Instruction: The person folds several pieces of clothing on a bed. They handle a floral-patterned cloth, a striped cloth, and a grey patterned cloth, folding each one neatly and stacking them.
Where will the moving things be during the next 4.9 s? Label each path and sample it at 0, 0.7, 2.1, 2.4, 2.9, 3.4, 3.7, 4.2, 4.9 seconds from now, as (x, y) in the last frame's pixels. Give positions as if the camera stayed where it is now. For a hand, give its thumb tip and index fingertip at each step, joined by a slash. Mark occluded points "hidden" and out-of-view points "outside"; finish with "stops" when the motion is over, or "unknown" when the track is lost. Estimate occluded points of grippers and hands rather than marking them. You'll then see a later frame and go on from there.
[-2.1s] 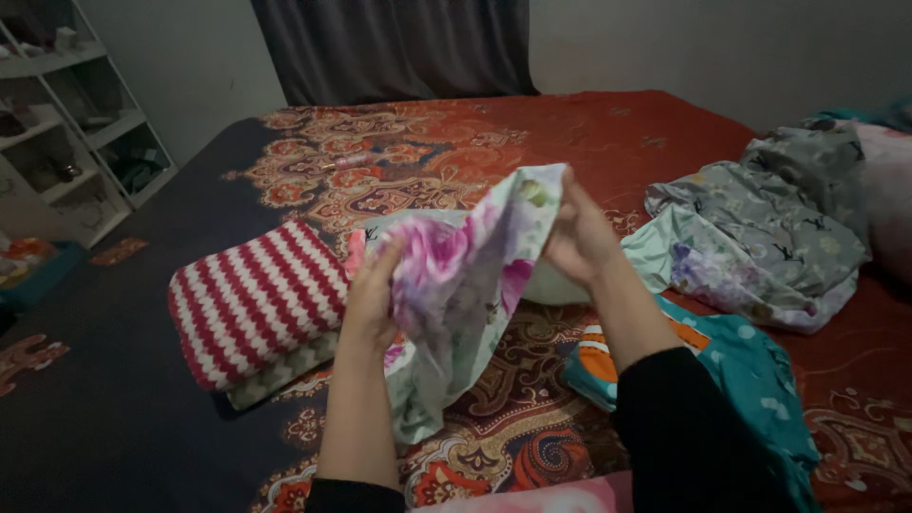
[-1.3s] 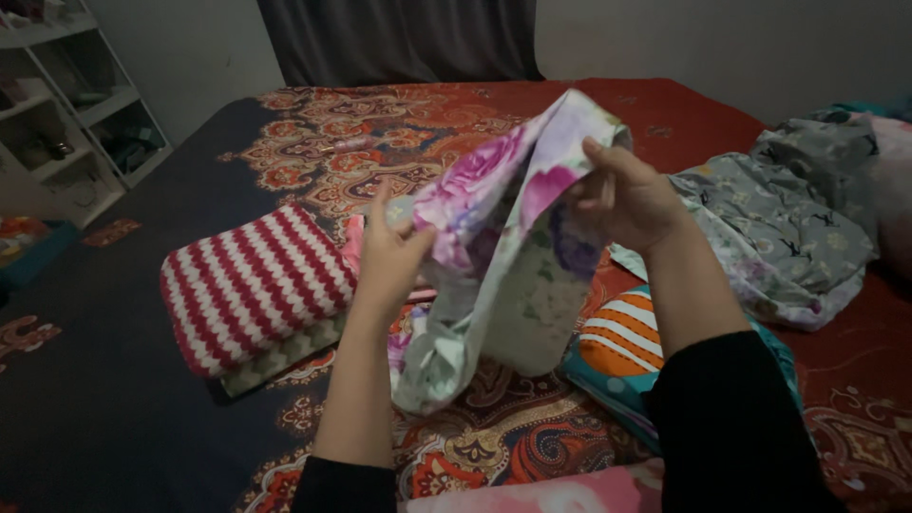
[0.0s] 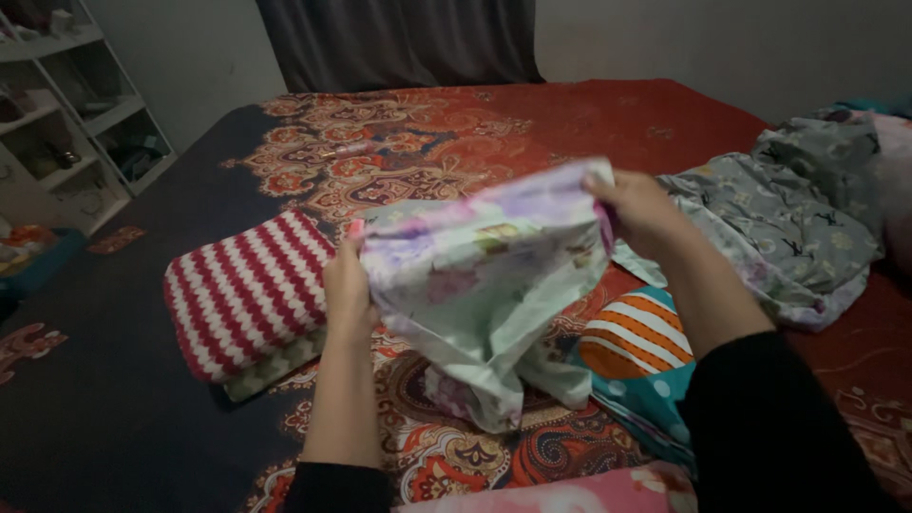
mint floral pillowcase: (487, 285) (505, 267) (453, 336) (457, 338) (461, 342) (465, 340) (466, 334) (468, 272) (470, 299)
left hand: (353, 229)/(375, 237) (401, 177)/(406, 184) (487, 396)/(469, 361) (455, 426)/(457, 388) (451, 426)/(485, 380) (485, 464)/(489, 404) (455, 404)/(457, 390) (307, 267)/(314, 252) (307, 358)/(318, 349)
right hand: (583, 175)/(571, 195) (600, 160)/(591, 152) (505, 380)/(490, 374) (562, 308)/(566, 295) (592, 279)/(594, 278) (603, 299)/(646, 304) (609, 280)/(613, 286) (612, 189)/(626, 167) (657, 293)/(642, 277)

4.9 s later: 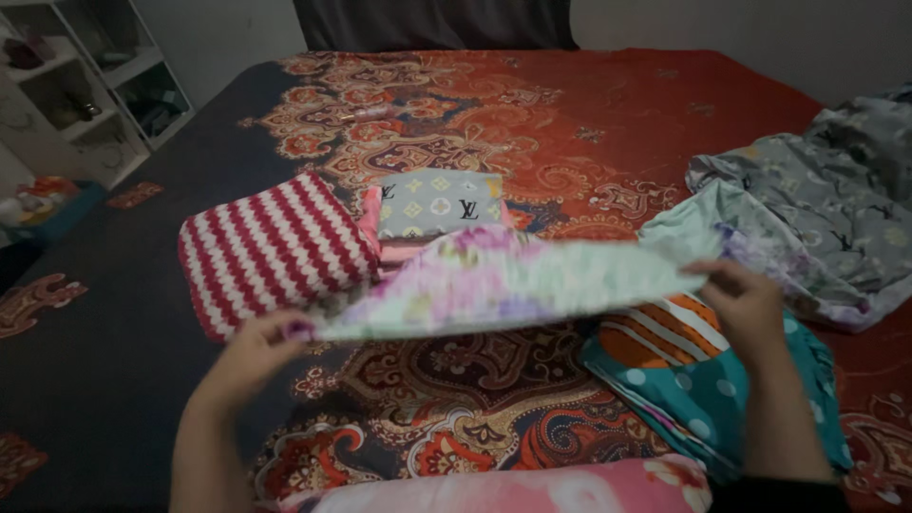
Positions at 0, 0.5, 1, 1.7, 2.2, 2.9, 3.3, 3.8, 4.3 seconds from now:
mint floral pillowcase: (492, 282) (490, 332) (494, 337) (481, 343) (471, 329) (485, 332) (489, 331) (496, 193) (488, 349)
left hand: (314, 337)/(326, 328) (324, 356)/(331, 361) (368, 327)/(370, 321) (573, 355)/(559, 320) (550, 348)/(537, 313) (434, 374)/(434, 318) (364, 342)/(350, 317) (308, 220)/(323, 183) (337, 421)/(329, 415)
right hand: (702, 285)/(687, 266) (668, 318)/(658, 309) (590, 377)/(622, 327) (586, 369)/(601, 322) (623, 333)/(637, 292) (557, 317)/(544, 287) (621, 332)/(616, 323) (678, 204)/(670, 194) (662, 376)/(645, 381)

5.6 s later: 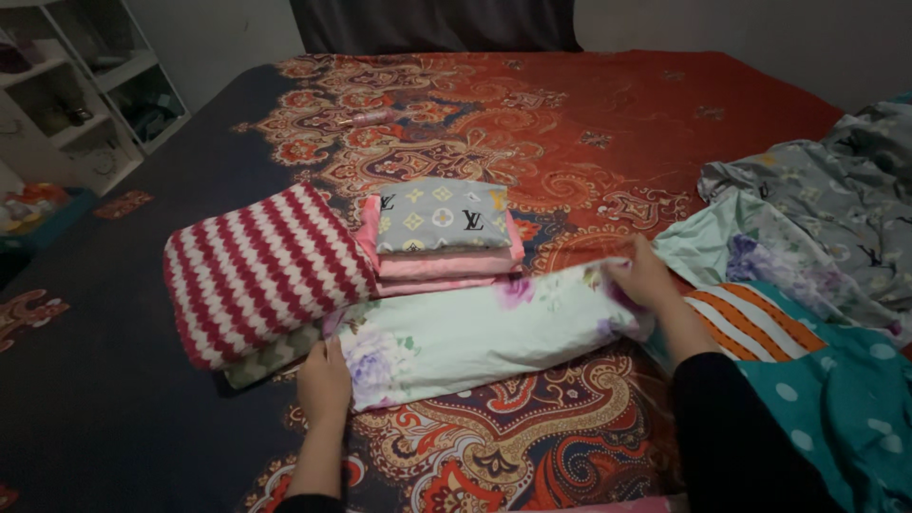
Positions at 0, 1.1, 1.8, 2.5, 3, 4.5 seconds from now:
mint floral pillowcase: (484, 331) (475, 347) (488, 346) (485, 347) (540, 336) (546, 327)
left hand: (335, 337)/(332, 348) (428, 363)/(410, 328) (450, 347)/(445, 322) (374, 355)/(323, 349) (497, 315)/(477, 273) (488, 381)/(485, 332)
right hand: (604, 265)/(622, 250) (534, 343)/(546, 310) (535, 372)/(548, 341) (521, 373)/(542, 336) (539, 354)/(537, 334) (550, 322)/(561, 317)

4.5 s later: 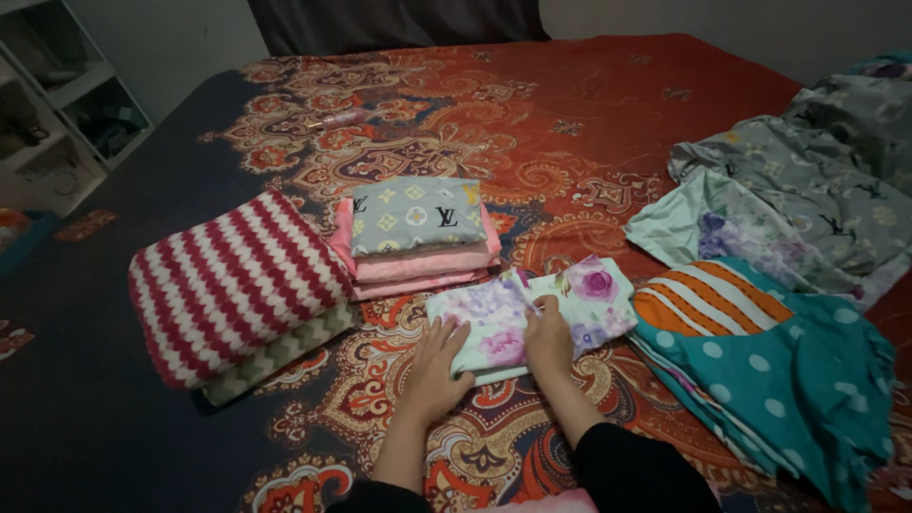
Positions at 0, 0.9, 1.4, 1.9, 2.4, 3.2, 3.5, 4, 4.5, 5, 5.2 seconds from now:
mint floral pillowcase: (524, 316) (508, 321) (552, 322) (559, 328) (481, 329) (490, 329) (470, 279) (390, 199) (400, 203) (393, 198) (403, 222)
left hand: (470, 374)/(465, 326) (439, 351)/(414, 320) (511, 332)/(496, 294) (506, 318)/(494, 302) (459, 352)/(433, 342) (468, 340)/(451, 312) (442, 304)/(426, 275) (437, 234)/(395, 212) (367, 208)/(343, 204) (371, 203)/(359, 181) (406, 229)/(397, 210)
right hand: (529, 312)/(539, 305) (508, 372)/(496, 317) (538, 336)/(528, 328) (557, 345)/(600, 353) (524, 323)/(548, 287) (518, 346)/(521, 318) (516, 309)/(511, 273) (418, 197)/(413, 181) (426, 215)/(460, 188) (430, 196)/(431, 178) (415, 229)/(421, 208)

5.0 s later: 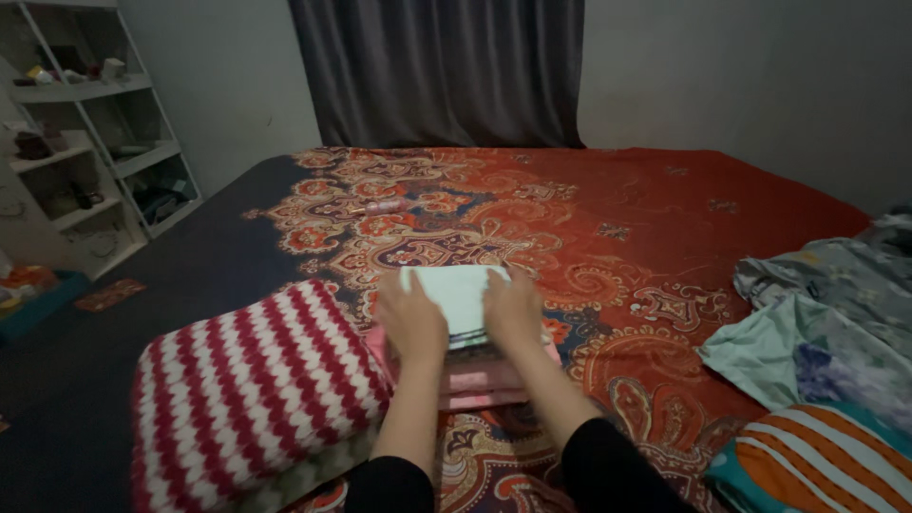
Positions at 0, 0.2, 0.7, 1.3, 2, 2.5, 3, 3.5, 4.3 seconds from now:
mint floral pillowcase: (456, 299) (460, 324) stops
mint floral pillowcase: (805, 363) (805, 363) (805, 363) (805, 363) (801, 379) (683, 413) (609, 462) (591, 449) (519, 470)
left hand: (425, 299)/(414, 273) (458, 327)/(448, 304) (470, 341)/(442, 321) (793, 408)/(769, 367) (723, 357)/(730, 389) (564, 398)/(563, 386) (422, 429)/(421, 414) (406, 471)/(317, 504) (560, 511)/(512, 440)
right hand: (488, 294)/(490, 275) (468, 328)/(474, 304) (489, 353)/(494, 317) (841, 409)/(863, 380) (805, 394)/(805, 392) (669, 501)/(671, 449) outside/(691, 492) (662, 491)/(654, 458) (555, 482)/(547, 505)

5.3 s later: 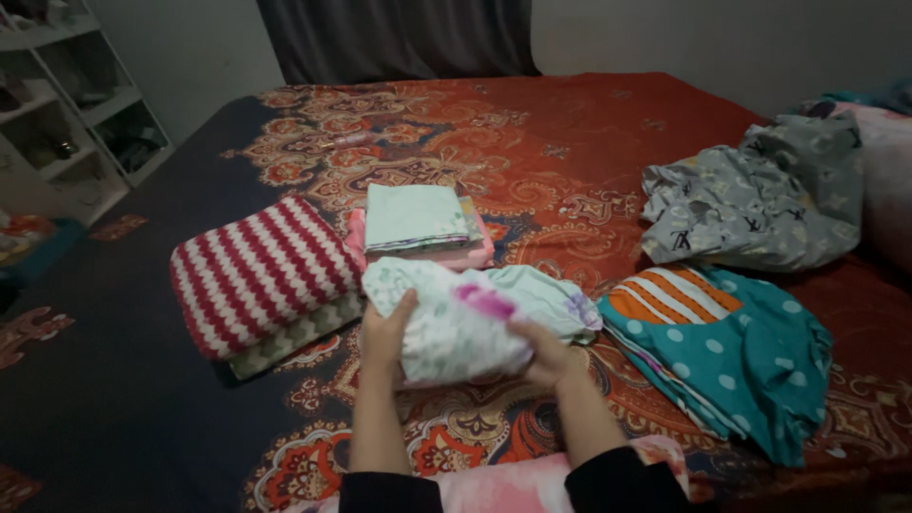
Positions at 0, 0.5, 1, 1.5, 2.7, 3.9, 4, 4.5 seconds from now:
mint floral pillowcase: (463, 316) (460, 272) (437, 303) (438, 327) (484, 305) (497, 229) (528, 219) (489, 305)
left hand: (412, 291)/(403, 280) (407, 247)/(384, 220) (399, 277)/(335, 248) (389, 272)/(367, 246) (416, 320)/(430, 286) (321, 294)/(319, 282) (353, 299)/(350, 291) (355, 354)/(335, 338)
right hand: (510, 320)/(493, 315) (554, 223)/(534, 230) (505, 297)/(503, 283) (497, 327)/(506, 303) (439, 369)/(434, 340) (556, 213)/(543, 208) (576, 196)/(561, 191) (559, 299)/(550, 308)

